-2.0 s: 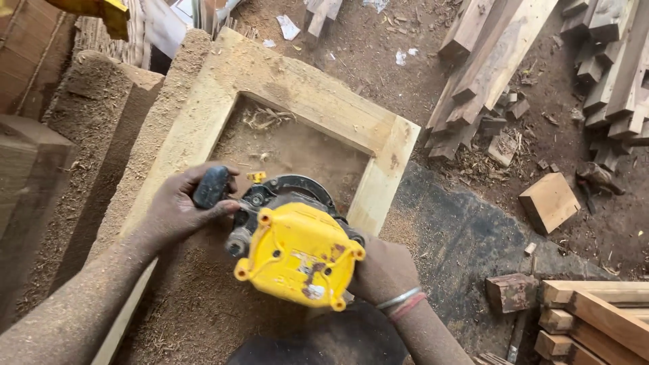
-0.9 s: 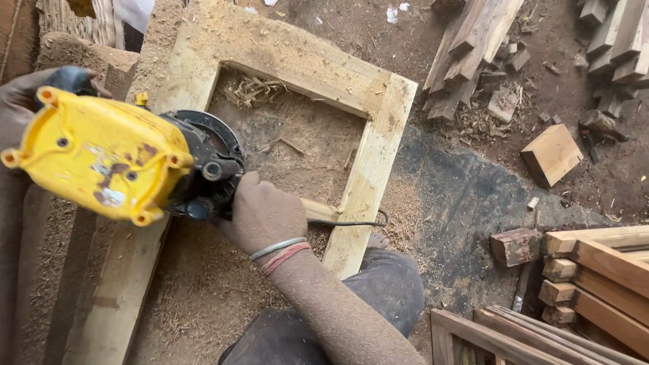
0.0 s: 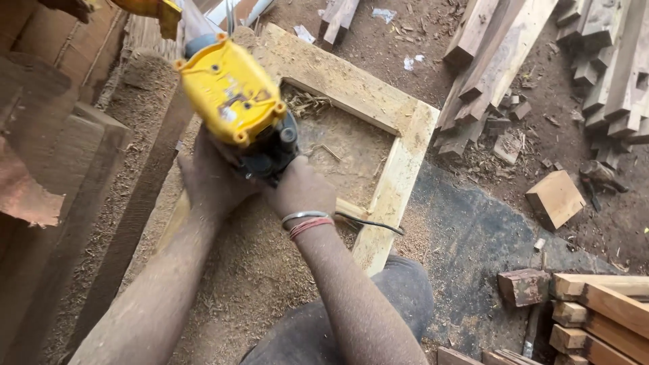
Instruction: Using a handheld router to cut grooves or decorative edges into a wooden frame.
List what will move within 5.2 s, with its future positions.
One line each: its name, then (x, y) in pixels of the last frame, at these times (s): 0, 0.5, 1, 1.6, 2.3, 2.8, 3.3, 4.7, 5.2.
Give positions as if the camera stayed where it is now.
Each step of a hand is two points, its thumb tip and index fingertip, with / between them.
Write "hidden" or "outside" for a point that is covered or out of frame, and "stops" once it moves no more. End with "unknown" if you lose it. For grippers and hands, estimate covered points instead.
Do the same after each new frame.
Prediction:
yellow and black handheld router: (238, 106) (275, 48) (288, 52) (431, 109) (421, 113) (405, 116) (416, 135) (362, 229) (371, 222)
left hand: (274, 173)/(218, 118) (281, 129)/(234, 68) (289, 117)/(254, 63) (398, 179)/(356, 109) (358, 68)/(346, 57) (368, 78)/(356, 69) (372, 86)/(356, 99) (304, 189)/(299, 190) unknown
right hand: (252, 183)/(289, 183) (271, 128)/(306, 136) (281, 117)/(311, 114) (394, 177)/(428, 183) (412, 181)/(440, 174) (421, 176)/(448, 166) (432, 180)/(445, 173) (404, 250)/(416, 237) (401, 263)/(414, 251)

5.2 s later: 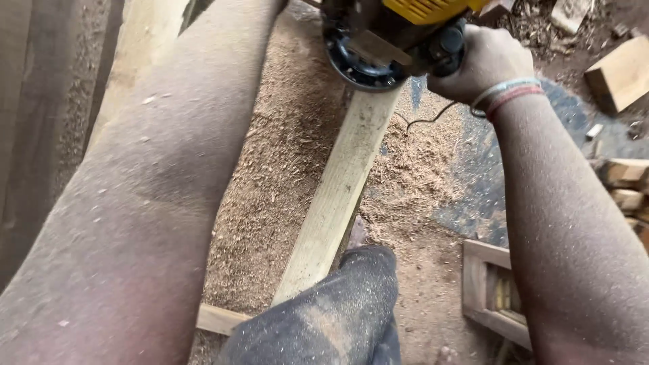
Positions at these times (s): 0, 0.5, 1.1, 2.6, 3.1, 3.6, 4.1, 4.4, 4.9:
yellow and black handheld router: (396, 25) (393, 41) (367, 97) (309, 212) (294, 260) (273, 325) (318, 200) (334, 165) (303, 210)
right hand: (435, 79)/(452, 63) (414, 115)/(431, 102) (385, 177)/(403, 164) (341, 273)/(361, 259) (321, 317)/(339, 297) (309, 363)/(328, 348) (348, 258)/(367, 242) (363, 236)/(383, 218) (339, 277)/(359, 257)

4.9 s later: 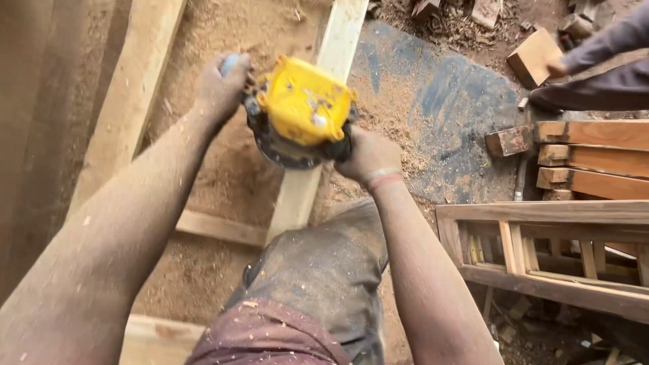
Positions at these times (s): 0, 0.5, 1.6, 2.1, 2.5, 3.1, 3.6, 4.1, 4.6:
yellow and black handheld router: (302, 109) (290, 121) (272, 249) (285, 265) (301, 262) (286, 260) (262, 245) (219, 234) (133, 219)
left hand: (248, 59)/(249, 69) (237, 76)/(239, 89) (203, 196)/(208, 207) (196, 234)/(182, 203) (122, 235)/(62, 199) (121, 239)/(66, 201) (91, 224)/(66, 201) (88, 225)/(67, 200) (115, 240)/(108, 237)
right hand: (335, 164)/(348, 149) (336, 173)/(348, 163) (313, 269)/(325, 251) (319, 266)/(320, 242) (329, 276)/(324, 234) (313, 269)/(305, 225) (296, 250)/(287, 216) (252, 238)/(245, 210) (178, 232)/(190, 204)

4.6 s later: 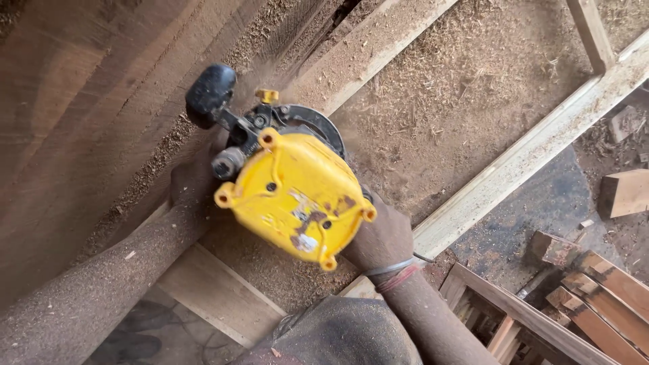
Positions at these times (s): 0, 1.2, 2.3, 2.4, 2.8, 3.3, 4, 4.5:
yellow and black handheld router: (289, 182) (305, 116) outside outside outside outside outside outside
left hand: (232, 169)/(223, 159) (332, 131)/(322, 84) outside outside outside outside outside outside
right hand: (328, 225)/(350, 202) (313, 205)/(350, 204) (460, 41)/(487, 51) (474, 26)/(501, 37) outside outside outside/(582, 1) outside

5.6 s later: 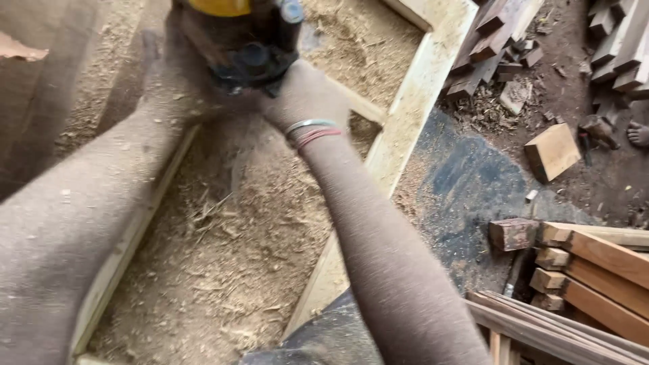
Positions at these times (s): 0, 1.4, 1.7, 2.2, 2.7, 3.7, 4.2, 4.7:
yellow and black handheld router: (238, 39) (425, 88) (451, 101) (433, 124) (365, 219) (332, 293) outside outside
left hand: (249, 87)/outside (359, 126)/(346, 74) (379, 142)/(358, 78) (374, 157)/(348, 98) (343, 281)/(305, 194) (285, 243)/(273, 229) outside outside
right hand: (252, 90)/(291, 88) (379, 169)/(404, 159) (395, 178)/(417, 169) (383, 196)/(402, 189) (345, 284)/(377, 271) (349, 351)/(364, 320) outside/(319, 340) (141, 345)/(118, 325)

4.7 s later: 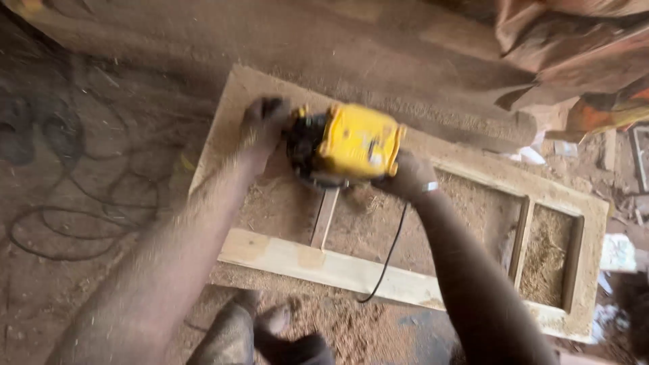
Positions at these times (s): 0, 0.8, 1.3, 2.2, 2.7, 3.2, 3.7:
yellow and black handheld router: (345, 145) (359, 125) (351, 147) (334, 233) (327, 273) (330, 285) (323, 280)
left hand: (285, 105)/(282, 104) (308, 88)/(309, 94) (304, 98)/(304, 104) (281, 190)/(271, 192) (270, 230)/(264, 233) (269, 245)/(267, 250) (198, 257)/(184, 243)
right hand: (368, 176)/(376, 162) (382, 160)/(385, 147) (374, 179)/(383, 163) (363, 249)/(375, 227) (362, 280)/(365, 253) (368, 281)/(360, 255) (359, 287)/(352, 265)

